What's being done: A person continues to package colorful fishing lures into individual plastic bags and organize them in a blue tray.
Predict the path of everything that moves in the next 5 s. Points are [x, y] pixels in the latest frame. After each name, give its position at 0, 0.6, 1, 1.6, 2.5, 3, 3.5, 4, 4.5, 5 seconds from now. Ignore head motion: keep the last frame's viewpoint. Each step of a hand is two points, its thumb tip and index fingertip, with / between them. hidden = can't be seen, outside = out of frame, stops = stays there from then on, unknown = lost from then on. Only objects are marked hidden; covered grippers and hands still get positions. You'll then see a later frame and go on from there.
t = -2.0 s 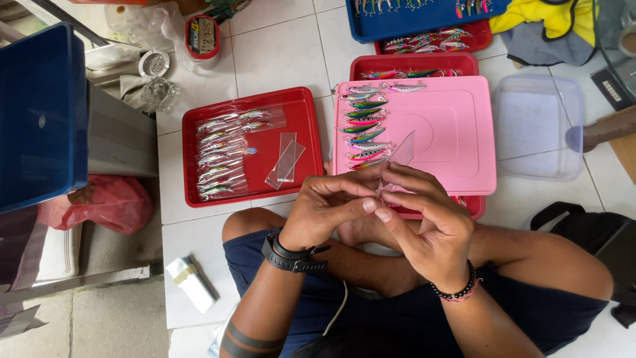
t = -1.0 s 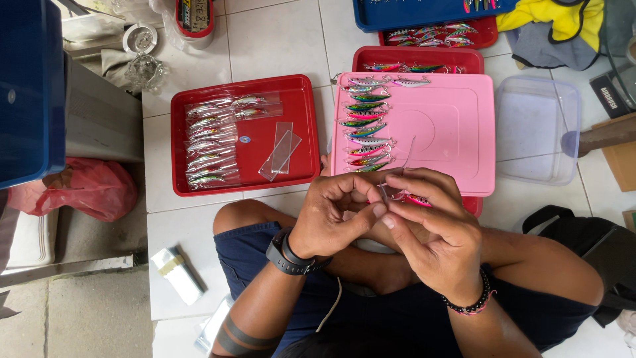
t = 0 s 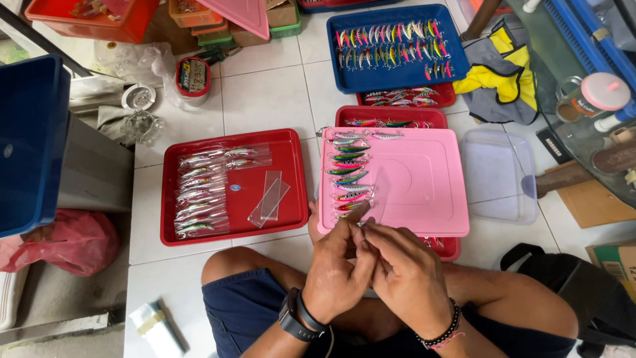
pink and silver spotted lure: [388, 135] [388, 135] [388, 135] [388, 135] [388, 135] [388, 135] [388, 135] [396, 138] [406, 141] [422, 146]
clear plastic sleeve: [370, 211] [359, 264] [364, 265] [368, 273] [370, 260] [369, 252] [329, 213] [296, 208] [310, 201] [337, 202]
left hand: [367, 241]/[364, 244] [362, 252]/[364, 252] [363, 247]/[365, 248] [360, 251]/[354, 251] [347, 246]/[342, 249] [364, 257]/[351, 238] [325, 222]/[311, 205] [299, 222]/[288, 205] [319, 219]/[306, 194] [342, 220]/[326, 198]
right hand: [371, 246]/[364, 228] [375, 270]/[382, 270] [384, 270]/[383, 269] [359, 271]/[391, 280] [379, 260]/[411, 270] [360, 255]/[410, 256] [380, 146]/[380, 137] [384, 148]/[381, 136] [395, 138]/[398, 135] [440, 128]/[455, 113]

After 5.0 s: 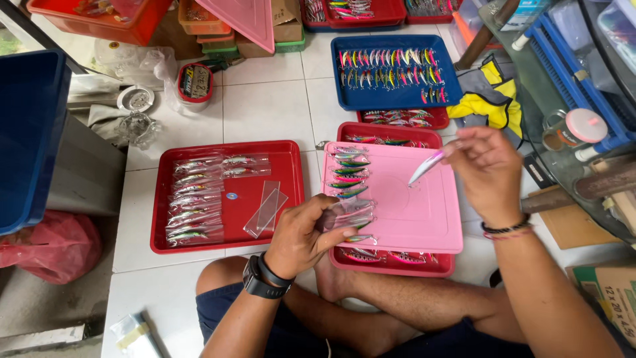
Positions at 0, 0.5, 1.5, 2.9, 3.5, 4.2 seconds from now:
pink and silver spotted lure: [428, 165] [512, 192] [499, 207] [511, 232] [453, 244] [444, 241]
clear plastic sleeve: [348, 215] [386, 227] [398, 248] [418, 260] [425, 253] [427, 249]
left hand: [353, 233]/[337, 211] [394, 249]/[373, 217] [409, 278]/[387, 237] [425, 292]/[406, 241] [434, 290]/[411, 239] [442, 284]/[410, 231]
right hand: [445, 149]/[459, 136] [601, 168]/[588, 144] [596, 192]/[595, 162] [611, 233]/[619, 209] [522, 231]/[539, 211] [508, 236]/[523, 221]

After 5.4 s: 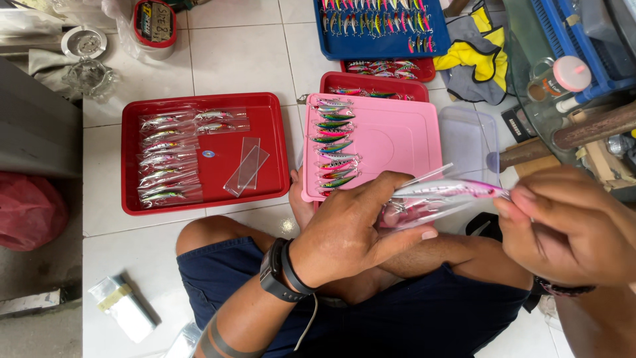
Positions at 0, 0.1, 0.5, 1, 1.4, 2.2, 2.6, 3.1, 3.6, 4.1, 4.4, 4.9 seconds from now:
pink and silver spotted lure: [447, 191] [430, 201] [427, 188] [416, 203] [408, 210] [349, 189] [296, 181] [249, 157] [217, 141] stops
clear plastic sleeve: [422, 203] [423, 207] [425, 195] [419, 206] [425, 208] [346, 167] [280, 182] [228, 126] [223, 140] stops
clear plastic sleeve: hidden hidden hidden hidden hidden hidden hidden hidden [255, 158] [255, 172] [269, 176] [315, 160]
clear plastic sleeve: [246, 171] [246, 171] [246, 171] [246, 171] [246, 171] [246, 171] [246, 171] [246, 171] [250, 167] [252, 178] [266, 181] [265, 176]
left hand: [430, 237]/[412, 187] [430, 240]/[419, 192] [435, 225]/[411, 182] [432, 256]/[418, 202] [437, 228]/[418, 191] [370, 169]/[375, 158] [297, 172]/[302, 168] [231, 140]/[238, 132] [263, 169]/[253, 156] [259, 171]/[259, 169] [263, 158]/[258, 156] [307, 191]/[304, 183]
right hand: [504, 206]/[503, 186] [482, 198]/[490, 185] [480, 175]/[480, 168] [481, 194]/[477, 178] [460, 222]/[437, 193] [385, 160]/[371, 149] [309, 172]/[307, 164] [286, 239]/[285, 220] [306, 247]/[303, 230] [317, 239]/[312, 221] [295, 199]/[292, 183] [307, 197]/[311, 187]

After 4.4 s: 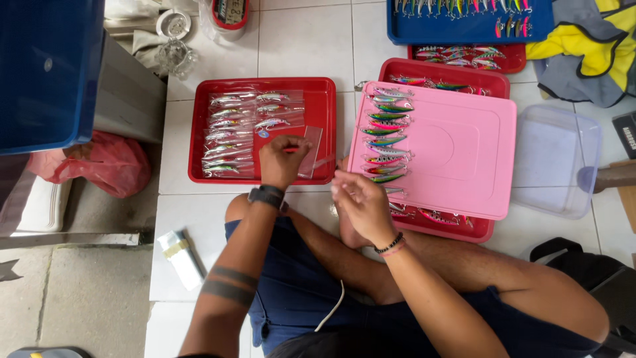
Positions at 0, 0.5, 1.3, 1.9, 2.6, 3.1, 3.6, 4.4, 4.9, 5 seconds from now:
red, yellow and silver lure: [391, 190] [391, 190] [391, 190] [391, 190] [391, 190] [391, 190] [414, 194] [492, 209] stops
clear plastic sleeve: [314, 163] [352, 156] [394, 165] [363, 250] [330, 238] [379, 250] [331, 224] [377, 211] [397, 220] [399, 220]
left hand: [310, 145]/[305, 142] [340, 186]/[339, 178] [379, 207]/[379, 205] [367, 247]/[364, 241] [377, 247]/[376, 248] [371, 243]/[367, 236] [337, 225]/[325, 222] [379, 206]/[361, 207] [390, 209]/[384, 210] [390, 211]/[383, 211]
right hand: [333, 190]/[333, 174] [339, 192]/[343, 183] [389, 206]/[388, 204] [377, 256]/[380, 249] [368, 255]/[386, 255] [374, 250]/[392, 247] [368, 193]/[365, 186] [540, 202]/[555, 197] [540, 211]/[568, 199] [546, 217]/[571, 203]

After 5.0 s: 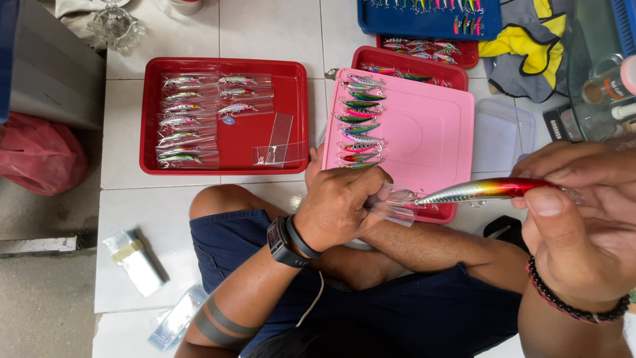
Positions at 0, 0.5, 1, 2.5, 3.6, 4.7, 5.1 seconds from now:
red, yellow and silver lure: [487, 189] [494, 190] [535, 187] [445, 202] hidden hidden [556, 172]
clear plastic sleeve: [394, 204] [396, 203] [392, 204] [407, 181] [395, 196] [416, 198] [406, 184]
left hand: [384, 196]/[379, 195] [391, 196]/[382, 195] [403, 201]/[377, 199] [398, 166]/[400, 167] [418, 202]/[386, 169] [406, 172]/[421, 176] [428, 188]/[409, 171]
right hand: [542, 193]/[563, 179] [553, 194]/[577, 179] [620, 200]/[589, 176] [404, 203]/[394, 178] [520, 206]/[479, 186] [427, 205]/[437, 195] [554, 187]/[520, 138]

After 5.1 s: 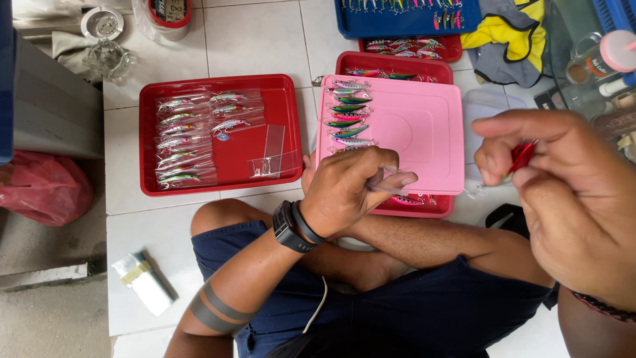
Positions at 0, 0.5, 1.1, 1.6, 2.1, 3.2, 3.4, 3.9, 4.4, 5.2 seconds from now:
red, yellow and silver lure: [521, 157] [498, 138] [439, 152] [422, 155] [427, 154] [440, 178] [417, 196] [424, 205] [423, 206] [403, 188]
clear plastic sleeve: [388, 182] [389, 178] [396, 178] [403, 179] [408, 177] [417, 199] [403, 207] [412, 217] [405, 224] [425, 183]
left hand: [410, 184]/[390, 169] [411, 183]/[391, 163] [417, 189]/[395, 167] [423, 186]/[404, 168] [428, 183]/[406, 168] [435, 229]/[428, 171] [424, 227]/[428, 181] [428, 250]/[443, 199] [434, 230]/[447, 216] [427, 216]/[453, 175]
right hand: [524, 172]/[485, 128] [514, 141]/[556, 59] [442, 160]/[465, 108] [427, 156]/[429, 120] [450, 153]/[458, 125] [456, 175]/[501, 173] [459, 191]/[466, 184] [472, 200]/[478, 198] [476, 213]/[460, 197] [453, 187]/[424, 184]

